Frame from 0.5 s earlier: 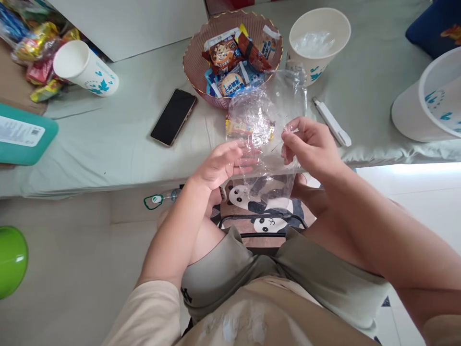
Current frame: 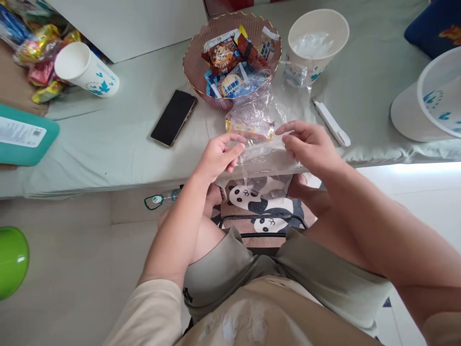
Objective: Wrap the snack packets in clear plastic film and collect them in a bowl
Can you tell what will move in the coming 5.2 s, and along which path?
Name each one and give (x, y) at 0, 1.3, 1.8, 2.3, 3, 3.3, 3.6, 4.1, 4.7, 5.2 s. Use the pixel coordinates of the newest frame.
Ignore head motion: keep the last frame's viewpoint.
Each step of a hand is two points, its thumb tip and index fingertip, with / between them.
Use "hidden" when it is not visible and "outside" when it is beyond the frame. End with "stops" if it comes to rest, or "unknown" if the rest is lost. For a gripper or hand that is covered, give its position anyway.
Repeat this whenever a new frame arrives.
clear plastic film: (265, 139) (262, 166) (258, 162) (259, 145) (259, 143) (258, 148) (264, 155) (265, 166) (261, 151) (263, 158)
left hand: (248, 146)/(245, 144) (237, 151)/(246, 151) (238, 161)/(242, 144) (246, 151)/(243, 148) (249, 149)/(246, 146) (246, 151)/(243, 143) (231, 136)/(229, 150) (244, 165)/(251, 151) (264, 157)/(260, 156) (244, 136)/(248, 138)
right hand: (279, 140)/(273, 137) (274, 158)/(267, 162) (284, 147)/(285, 121) (272, 143)/(279, 137) (270, 146)/(274, 142) (274, 145)/(272, 136) (287, 141)/(288, 144) (284, 139)/(282, 137) (263, 159)/(265, 154) (275, 149)/(273, 151)

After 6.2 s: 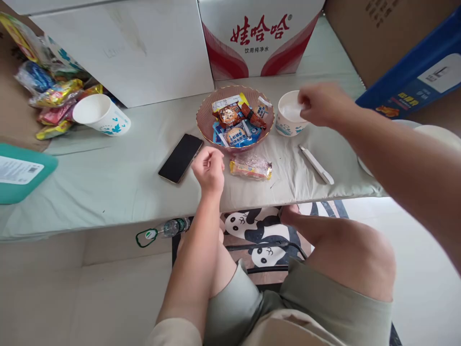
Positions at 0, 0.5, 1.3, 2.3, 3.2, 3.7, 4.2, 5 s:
bunch of blue snack packets: (36, 78) (36, 78) (36, 78) hidden hidden hidden (81, 148) (84, 160)
yellow-orange snack stick bundle: (58, 93) (58, 93) (58, 93) hidden hidden hidden hidden (99, 151)
red snack stick bundle: (55, 114) (55, 114) (55, 114) (55, 114) (86, 124) (95, 143) (114, 148) (118, 154)
small yellow snack packet: (54, 130) (54, 130) (54, 130) (54, 130) hidden hidden (128, 162) (135, 166)
brownish snack in clear wrap: hidden hidden hidden (42, 111) (49, 120) (57, 145) hidden hidden
left hand: (218, 150)/(222, 161) (187, 154)/(179, 147) (179, 154)/(167, 144) (117, 181)/(106, 199) (61, 118)/(52, 111) (88, 145)/(71, 140) (83, 157)/(57, 143) (98, 170)/(58, 154)
right hand: (304, 110)/(308, 111) (268, 97)/(269, 97) (248, 113)/(251, 116) (44, 126)/(42, 103) unknown

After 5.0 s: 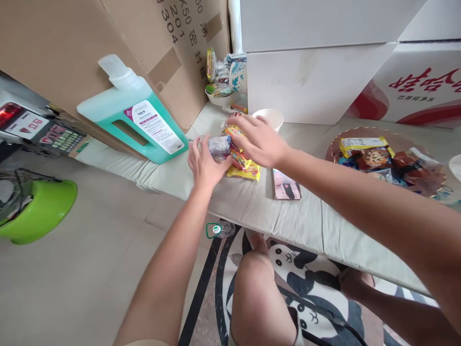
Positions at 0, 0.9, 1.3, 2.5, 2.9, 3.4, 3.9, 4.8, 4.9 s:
bunch of blue snack packets: (219, 146) outside outside outside outside outside outside outside outside
white utility knife: hidden outside outside outside (459, 232) outside stops
clear plastic film: hidden outside outside outside (449, 224) (448, 237) outside outside outside
yellow-orange snack stick bundle: (238, 144) (247, 130) stops
left hand: (230, 158)/(213, 138) outside outside outside/(455, 189) outside/(436, 199) (455, 238)/(437, 214) outside/(452, 229) (425, 210)/(409, 204) (454, 228)/(427, 223)
right hand: (237, 143)/(228, 131) outside outside outside outside outside outside outside outside

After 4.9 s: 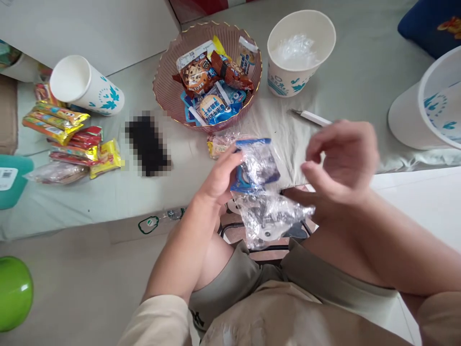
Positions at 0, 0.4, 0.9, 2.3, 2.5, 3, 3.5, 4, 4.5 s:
bunch of blue snack packets: (254, 165) (261, 171) (266, 170) (256, 150) (256, 149) (269, 145) (264, 144) (245, 143) (313, 88)
clear plastic film: (267, 210) (265, 204) (274, 184) (290, 144) (280, 148) (288, 170) (261, 107) (203, 143) (186, 149)
left hand: (246, 147)/(254, 143) (260, 144)/(266, 155) (271, 152)/(266, 152) (255, 147)/(256, 134) (259, 148)/(257, 134) (272, 142)/(267, 128) unknown
right hand: (288, 176)/(293, 160) (277, 176)/(275, 163) (309, 120)/(302, 128) (297, 146)/(294, 134) (292, 156)/(285, 147) (271, 164)/(278, 152) (260, 158)/(278, 145) (238, 161)/(251, 146) (276, 126)/(290, 103)

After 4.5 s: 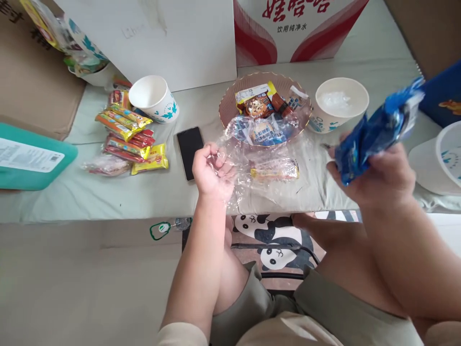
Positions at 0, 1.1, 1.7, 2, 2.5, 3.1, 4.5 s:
bunch of blue snack packets: (378, 130) (267, 124) stops
clear plastic film: (249, 159) (287, 184) (290, 179) (280, 185) (276, 184) (298, 176) (295, 199)
left hand: (213, 139)/(211, 157) (252, 137)/(260, 152) (226, 139)/(236, 156) (230, 142)/(238, 162) (220, 135)/(220, 155) (249, 174)/(223, 151) (272, 156)/(256, 163)
right hand: (348, 152)/(351, 137) (316, 157)/(323, 165) (350, 149)/(355, 159) (328, 161)/(327, 161) (330, 169)/(318, 155) (373, 167)/(376, 138) (363, 162)/(377, 145)

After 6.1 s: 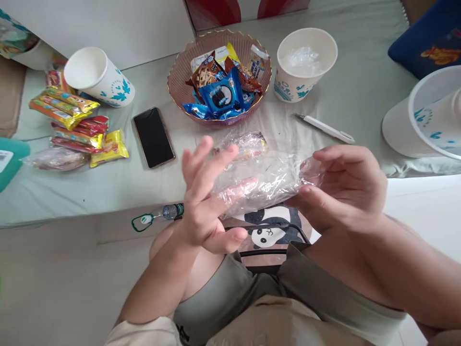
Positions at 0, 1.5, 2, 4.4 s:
left hand: (251, 187)/(240, 156) (228, 151)/(236, 164) (250, 174)/(248, 149) (242, 152)/(239, 145)
right hand: (293, 190)/(309, 158) (293, 152)/(282, 170) (261, 195)/(266, 185) (277, 38)/(299, 50)

